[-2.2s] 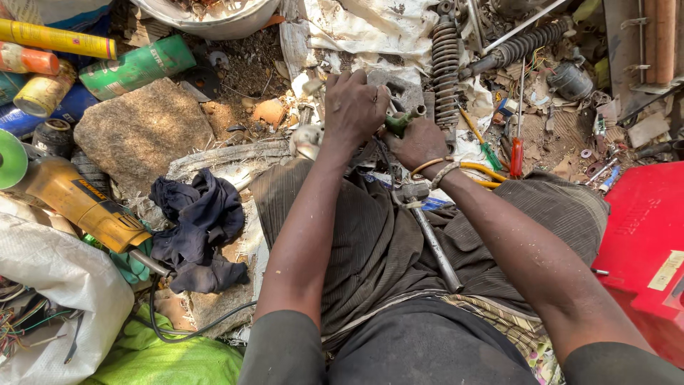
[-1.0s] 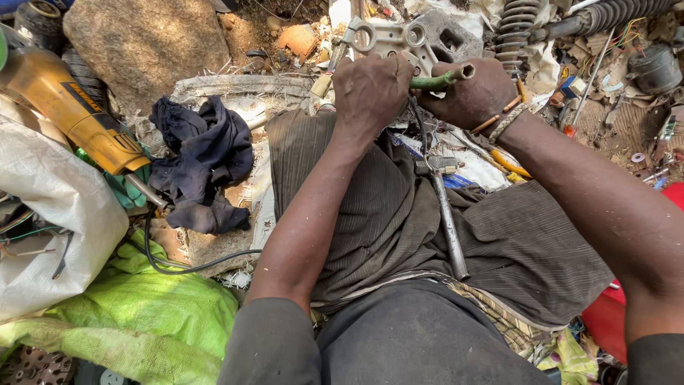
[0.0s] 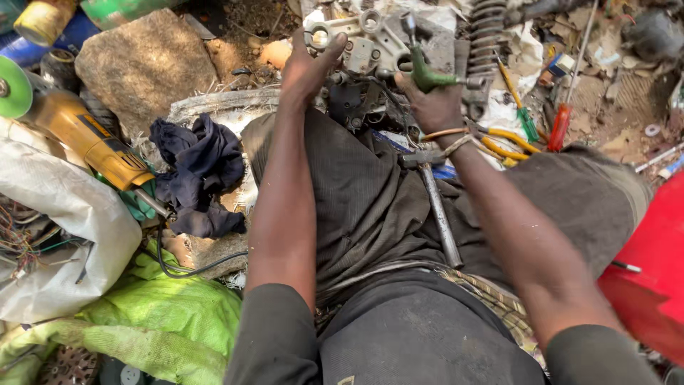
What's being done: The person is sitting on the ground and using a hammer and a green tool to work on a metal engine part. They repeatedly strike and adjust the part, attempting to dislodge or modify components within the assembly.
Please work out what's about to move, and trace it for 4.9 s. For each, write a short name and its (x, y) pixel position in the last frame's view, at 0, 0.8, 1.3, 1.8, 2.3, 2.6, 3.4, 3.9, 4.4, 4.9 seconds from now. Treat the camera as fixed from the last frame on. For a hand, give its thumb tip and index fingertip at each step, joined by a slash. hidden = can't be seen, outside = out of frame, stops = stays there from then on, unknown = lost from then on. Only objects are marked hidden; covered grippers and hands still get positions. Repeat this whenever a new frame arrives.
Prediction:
green cross socket wrench: (425, 75) (525, 129) (511, 121) (504, 136) (482, 114) (471, 120) (480, 105) (476, 119) (468, 110) (470, 114)
silver metal engine part with wires: (361, 51) (473, 103) (464, 103) (462, 103) (448, 100) (439, 105) (443, 111) (434, 122) (427, 117) (426, 120)
left hand: (341, 45)/(306, 34) (470, 45)/(463, 49) (465, 67)/(436, 54) (458, 77)/(425, 64) (423, 111)/(409, 95) (427, 112)/(410, 96) (495, 75)/(465, 81) (487, 78)/(462, 84) (470, 107)/(453, 72) (466, 117)/(453, 78)
right hand: (399, 76)/(403, 80) (503, 129)/(496, 141) (492, 117)/(488, 133) (489, 130)/(485, 150) (467, 110)/(475, 110) (455, 107)/(460, 110) (448, 103)/(453, 111) (448, 106)/(456, 114) (440, 107)/(449, 119) (445, 104)/(456, 112)

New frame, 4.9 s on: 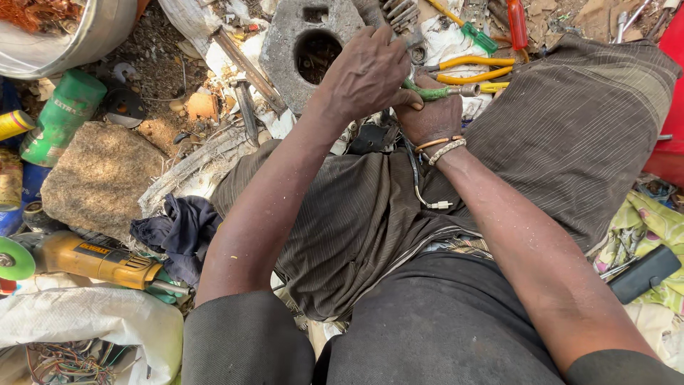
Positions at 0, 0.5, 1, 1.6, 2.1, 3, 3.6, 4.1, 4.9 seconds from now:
green cross socket wrench: (423, 92) (409, 110) (419, 113) (398, 114) (405, 127) (405, 130) (443, 167) (438, 150) (430, 125)
silver metal engine part with wires: (383, 115) (382, 94) (390, 88) (372, 101) (394, 108) (391, 96) (428, 116) (403, 105) (398, 121)
left hand: (420, 102)/(389, 64) (392, 131)/(381, 139) (408, 134)/(391, 132) (421, 137)/(402, 127) (339, 155)/(342, 147) (393, 137)/(372, 148) (411, 117)/(404, 94) (494, 152)/(476, 139) (450, 76)/(431, 73)
right hand: (394, 92)/(409, 93) (390, 102)/(399, 72) (441, 75)/(442, 58) (377, 85)/(368, 32) (402, 173)/(402, 159) (407, 113)/(403, 100) (510, 92)/(483, 94) (456, 178)/(444, 151) (420, 144)/(424, 157)

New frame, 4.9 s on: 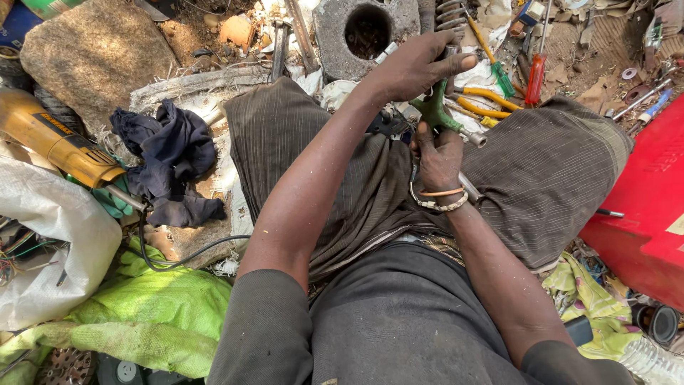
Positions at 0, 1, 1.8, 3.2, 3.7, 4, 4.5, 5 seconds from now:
green cross socket wrench: (434, 109) (419, 107) (425, 105) (426, 104) (412, 108) (437, 115) (427, 117) (417, 112)
silver metal engine part with wires: (408, 96) (406, 89) (407, 77) (393, 79) (388, 81) (397, 82) (395, 81) (389, 78)
left hand: (471, 64)/(451, 64) (407, 114)/(389, 121) (404, 137)/(387, 131) (352, 111)/(342, 103) (351, 112)/(343, 105) (351, 118)/(344, 107) stops
right hand: (419, 124)/(416, 141) (417, 99)/(422, 77) (424, 106)/(430, 100) (397, 96)/(401, 115) (415, 97)/(419, 94) (412, 111)/(422, 136) (407, 96)/(396, 116) (388, 98)/(394, 112)

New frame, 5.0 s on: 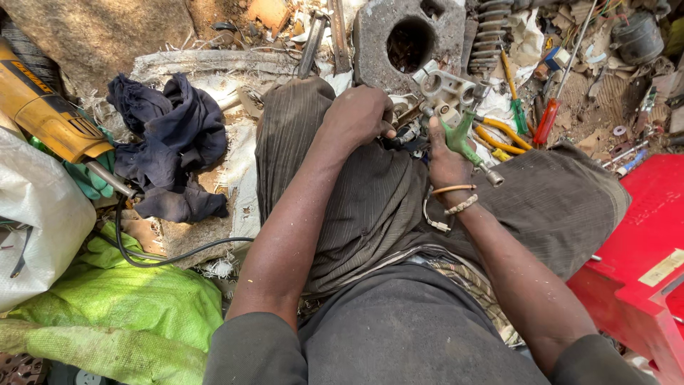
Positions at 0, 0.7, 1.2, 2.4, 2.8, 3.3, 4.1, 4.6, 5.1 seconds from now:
green cross socket wrench: (457, 138) (448, 130) (465, 143) (456, 139) (450, 131) (461, 142) (475, 142) (454, 150) (474, 152)
silver metal engine part with wires: (440, 99) (434, 95) (446, 103) (442, 97) (442, 104) (440, 100) (449, 101) (431, 88) (454, 104)
left hand: (391, 134)/(383, 117) (388, 140)/(382, 121) (391, 137)/(385, 121) (393, 132)/(382, 112) (448, 123)/(450, 82) (454, 146)/(442, 154) (446, 117)/(432, 135) (510, 105)/(481, 113) (451, 162)/(433, 166)
right hand: (433, 118)/(431, 132) (446, 131)/(458, 124) (445, 131)/(440, 142) (432, 122)/(449, 138) (432, 124)/(442, 125) (451, 138)/(453, 122) (455, 140)/(447, 141) (413, 152)/(417, 158) (465, 140)/(453, 124)

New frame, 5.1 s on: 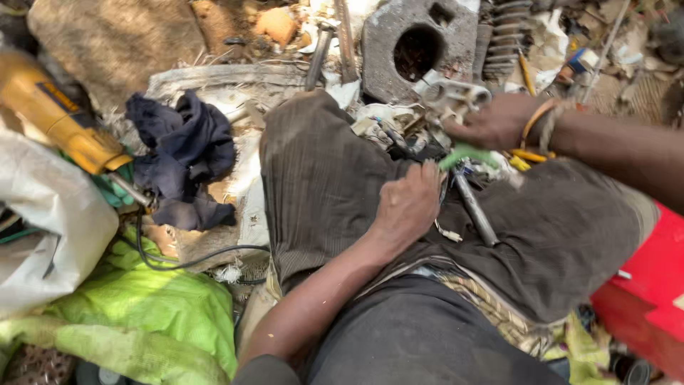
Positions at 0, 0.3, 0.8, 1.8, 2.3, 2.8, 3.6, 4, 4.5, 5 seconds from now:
green cross socket wrench: (464, 154) (454, 147) (450, 154) (455, 146) (460, 136) (454, 143) (458, 127) (454, 134) (460, 156) (466, 154)
silver metal engine part with wires: (445, 105) (436, 102) (435, 108) (434, 107) (442, 99) (419, 83) (438, 109) (444, 103) (426, 87) (450, 92)
left hand: (437, 167)/(419, 172) (394, 171)/(370, 161) (241, 119)/(218, 110) (412, 99)/(407, 70) (424, 87)/(419, 61) (484, 89)/(465, 97) (433, 155)/(422, 171) (429, 119)/(412, 127) (498, 98)/(490, 103) (448, 185)/(431, 178)
right hand: (457, 141)/(444, 125) (445, 142)/(436, 118) (444, 149)/(438, 126) (434, 130)/(430, 148) (432, 128)/(438, 130) (425, 139)/(437, 135) (491, 134)/(498, 105) (435, 130)/(430, 137) (424, 143)/(433, 140) (464, 142)/(444, 126)

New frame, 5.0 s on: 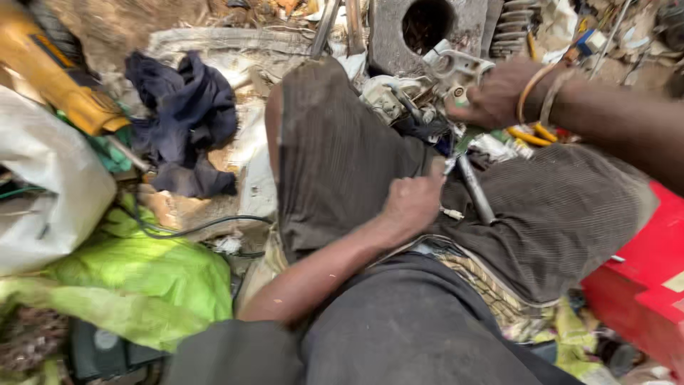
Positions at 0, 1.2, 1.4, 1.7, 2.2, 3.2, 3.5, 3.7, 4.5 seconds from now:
green cross socket wrench: (465, 139) (470, 139) (463, 138) (463, 142) (459, 141) (452, 125) (456, 145) (462, 126) (458, 145)
silver metal engine part with wires: (449, 79) (444, 99) (440, 98) (436, 101) (423, 82) (435, 93) (435, 93) (453, 91) (438, 97)
left hand: (448, 168)/(432, 161) (255, 101)/(236, 105) (273, 84)/(255, 86) (356, 86)/(345, 88) (483, 107)/(467, 99) (435, 161)/(420, 161) (427, 168)/(417, 158) (449, 115)/(432, 99) (435, 138)/(433, 157)
right hand: (462, 129)/(442, 114) (443, 132)/(451, 124) (441, 128)/(445, 135) (442, 124)/(438, 132) (428, 157)/(431, 151) (485, 99)/(493, 67) (453, 147)/(450, 134) (440, 124)/(439, 119) (456, 145)/(453, 134)

